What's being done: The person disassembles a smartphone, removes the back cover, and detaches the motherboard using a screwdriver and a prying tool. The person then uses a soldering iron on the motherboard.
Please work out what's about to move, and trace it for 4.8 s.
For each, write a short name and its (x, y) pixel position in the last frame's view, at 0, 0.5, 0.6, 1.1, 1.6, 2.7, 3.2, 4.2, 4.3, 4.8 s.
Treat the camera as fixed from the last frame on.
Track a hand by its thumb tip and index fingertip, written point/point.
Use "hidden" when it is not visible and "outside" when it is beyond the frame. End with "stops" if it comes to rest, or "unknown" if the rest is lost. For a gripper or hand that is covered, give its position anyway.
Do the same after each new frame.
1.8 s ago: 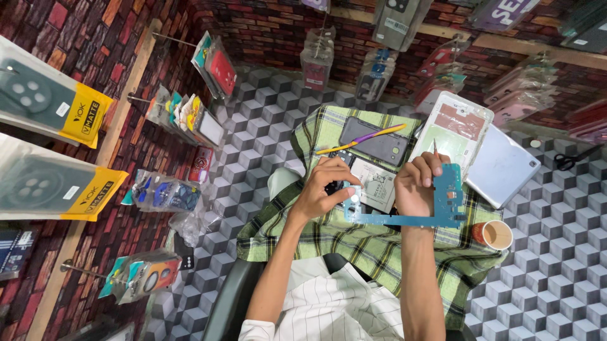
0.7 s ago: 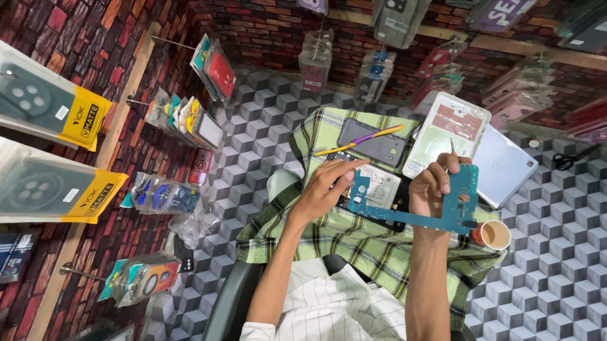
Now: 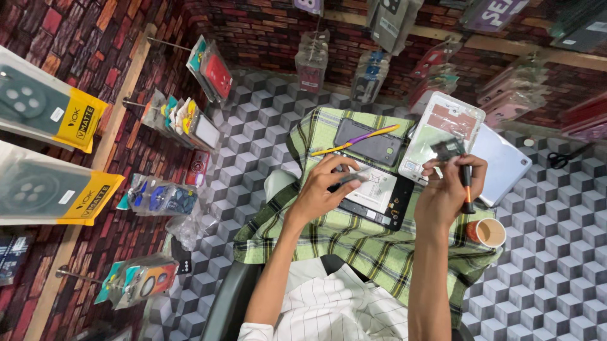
blue motherboard: (444, 152) (372, 152) (372, 155) (369, 158) (372, 161) (360, 165) (381, 175) stops
black and orange screwdriver: (467, 188) (426, 206) (417, 213) (404, 220) (401, 225) (396, 230) (419, 236) (411, 216) (409, 215) (404, 234)
left hand: (359, 186)/(358, 179) (346, 168)/(338, 153) (345, 167)/(337, 154) (342, 168)/(339, 155) (346, 173)/(343, 157) (335, 177)/(332, 164) (385, 202)/(372, 163) (380, 210)/(370, 164) (380, 209)/(372, 164) (399, 242)/(415, 221)
right hand: (452, 159)/(464, 161) (401, 187)/(410, 190) (397, 191)/(406, 195) (390, 195)/(404, 197) (387, 202)/(402, 205) (380, 207)/(393, 208) (399, 211)/(407, 209) (391, 195)/(397, 188) (390, 195)/(395, 188) (386, 208)/(387, 204)

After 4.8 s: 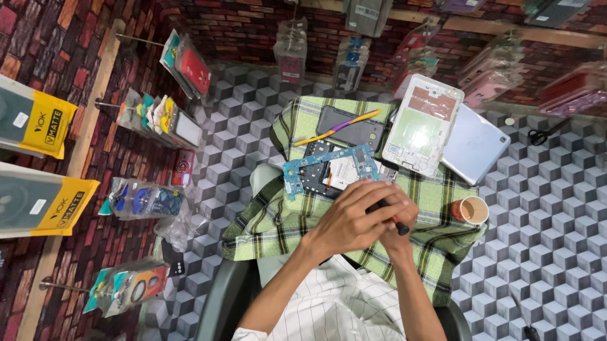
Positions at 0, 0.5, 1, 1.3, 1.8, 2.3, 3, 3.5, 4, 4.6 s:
black and orange screwdriver: (393, 219) (373, 175) (350, 151) (346, 153) (339, 153) (337, 158) (385, 280) (353, 209) (347, 178) (350, 181)
black soldering iron with white cord: (529, 331) (510, 322) (495, 317) (467, 296) (423, 234) (413, 195) (465, 135) (431, 202) (424, 208) (423, 211)
left hand: (388, 228)/(402, 205) (365, 182)/(372, 172) (346, 157)/(347, 151) (343, 158)/(343, 152) (338, 159)/(335, 153) (333, 164)/(333, 159) (415, 321)/(412, 324) (359, 216)/(358, 210) (350, 182)/(346, 149) (371, 194)/(352, 148)
right hand: (374, 195)/(375, 191) (471, 266)/(479, 268) (499, 313)/(487, 300) (448, 265)/(447, 268) (397, 198)/(399, 190) (416, 153)/(417, 151) (479, 94)/(483, 103) (399, 170)/(397, 167) (395, 179)/(396, 179) (394, 184)/(394, 182)

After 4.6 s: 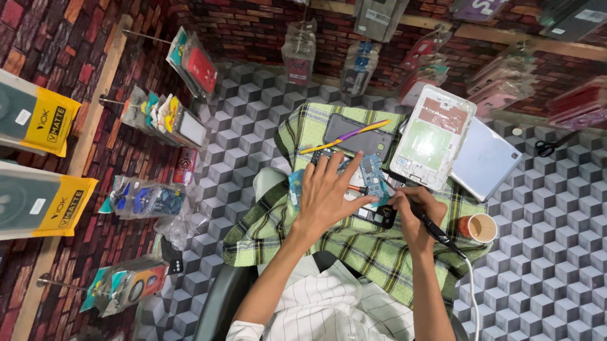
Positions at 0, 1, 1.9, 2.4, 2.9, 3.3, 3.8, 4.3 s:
black and orange screwdriver: (354, 188) (354, 191) (347, 143) (341, 145) stops
left hand: (375, 202)/(358, 155) (374, 202)/(358, 159) (358, 146)/(361, 149) (351, 147)/(355, 149) stops

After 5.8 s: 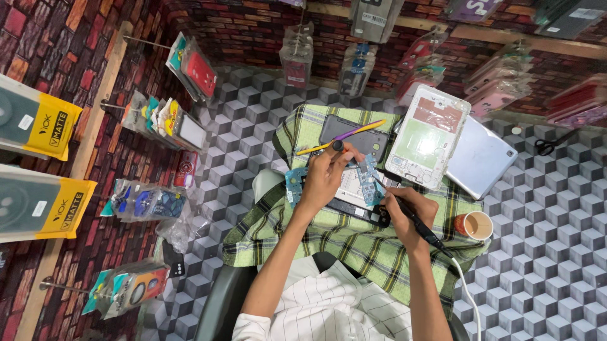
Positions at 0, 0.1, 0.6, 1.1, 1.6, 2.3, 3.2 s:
black soldering iron with white cord: (418, 224) (418, 224) (428, 224) (419, 227) (417, 226) (419, 229) (433, 234)
right hand: (389, 193)/(388, 188) (389, 194)/(388, 188) (400, 190)/(394, 189) (387, 202)/(386, 199) (388, 201)/(386, 199) (388, 202)/(386, 201) (405, 215)/(396, 209)

